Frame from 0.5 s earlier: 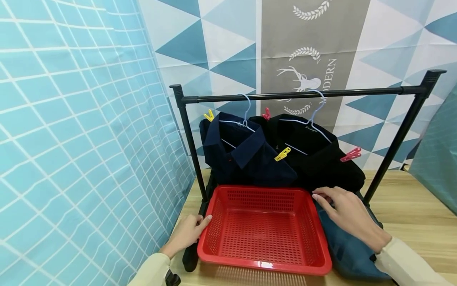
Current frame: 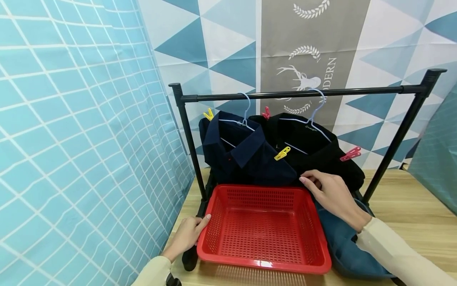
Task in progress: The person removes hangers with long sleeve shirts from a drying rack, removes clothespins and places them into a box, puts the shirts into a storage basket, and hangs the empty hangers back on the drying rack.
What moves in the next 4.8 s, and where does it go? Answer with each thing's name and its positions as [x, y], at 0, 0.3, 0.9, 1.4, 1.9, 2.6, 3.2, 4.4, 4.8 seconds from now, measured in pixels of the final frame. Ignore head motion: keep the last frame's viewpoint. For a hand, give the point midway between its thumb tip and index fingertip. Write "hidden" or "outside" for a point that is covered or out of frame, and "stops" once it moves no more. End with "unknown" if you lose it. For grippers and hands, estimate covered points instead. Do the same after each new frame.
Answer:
navy blue collared shirt: [244, 155] [244, 155] [245, 154] [246, 153] [252, 150] [264, 149] [274, 146] [269, 185] [262, 199]
light blue wire hanger: [244, 123] [244, 123] [244, 122] [244, 122] [251, 112] [271, 107] [291, 98] [277, 148] [269, 167]
yellow clothespin: [283, 153] [283, 153] [283, 153] [287, 146] [298, 138] [326, 136] [354, 129] [340, 172] [328, 190]
yellow clothespin: [208, 114] [208, 114] [208, 114] [206, 118] [204, 113] [215, 108] [222, 102] [213, 153] [210, 174]
left hand: [204, 226] [204, 226] [201, 227] [200, 230] [200, 230] [200, 231] [200, 230] [199, 231] [190, 230]
right hand: [300, 180] [288, 171] [284, 169] [285, 157] [296, 149] [324, 148] [352, 142] [340, 187] [330, 206]

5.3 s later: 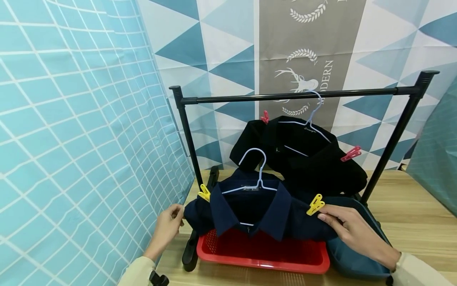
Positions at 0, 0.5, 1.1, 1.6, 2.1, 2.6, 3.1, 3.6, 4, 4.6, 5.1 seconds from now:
navy blue collared shirt: [258, 211] [257, 217] stops
light blue wire hanger: [259, 184] [255, 196] [254, 203] stops
yellow clothespin: [316, 205] [309, 215] [306, 222] [305, 223] [305, 222] [304, 216] [303, 219] [303, 221] [305, 222] [305, 221] [308, 219]
yellow clothespin: [204, 193] [203, 205] [203, 212] [203, 216] stops
left hand: [181, 212] [186, 209] [191, 223] [192, 229] stops
right hand: [317, 219] [309, 229] [305, 236] [304, 236] [301, 225] [301, 215] [300, 216] [300, 221] [302, 220] [304, 217] [308, 214]

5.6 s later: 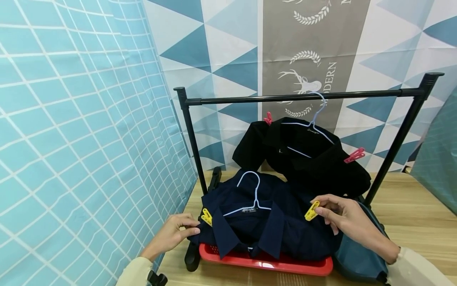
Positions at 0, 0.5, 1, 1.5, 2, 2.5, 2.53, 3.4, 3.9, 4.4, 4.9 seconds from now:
yellow clothespin: [312, 211] [318, 206] [325, 206] [331, 207] [339, 207] [344, 207] [345, 207] [356, 211] [358, 212] [358, 216] [356, 222]
right hand: [313, 209] [317, 202] [324, 202] [330, 203] [339, 202] [343, 204] [343, 204] [356, 209] [354, 216] [355, 219] [352, 225]

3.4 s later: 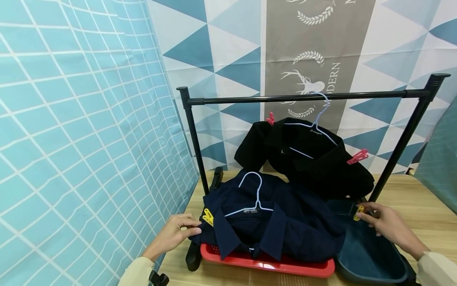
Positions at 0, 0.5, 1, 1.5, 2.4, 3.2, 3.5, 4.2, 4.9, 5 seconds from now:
yellow clothespin: [358, 213] [361, 214] [360, 217] [359, 224] [348, 222] hidden hidden hidden hidden [351, 225]
right hand: [358, 211] [357, 218] [357, 221] [354, 227] [351, 227] [330, 215] [321, 207] [289, 205] [263, 205] [258, 206]

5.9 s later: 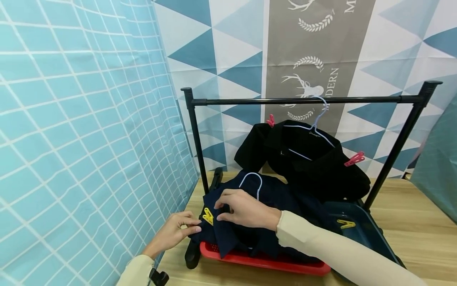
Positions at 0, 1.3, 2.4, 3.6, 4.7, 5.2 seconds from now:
navy blue collared shirt: [263, 231] [270, 208] [271, 208] [263, 229] [263, 226] [263, 223]
yellow clothespin: [208, 216] [207, 214] [208, 216] [223, 209] [244, 208] [258, 206]
right hand: [212, 216] [198, 222] [199, 218] [214, 209] [238, 208] [253, 205]

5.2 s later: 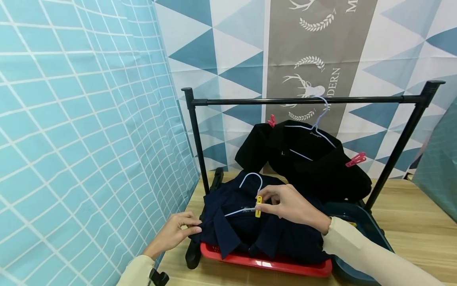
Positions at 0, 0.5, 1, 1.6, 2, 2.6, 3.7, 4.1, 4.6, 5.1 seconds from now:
yellow clothespin: [258, 207] [270, 205] [276, 203] [285, 204] [293, 206] [305, 209] [324, 215] [331, 218] [336, 226] [343, 226]
right hand: [253, 205] [265, 203] [274, 201] [284, 203] [291, 204] [304, 207] [325, 211] [331, 214] [336, 220] [344, 221]

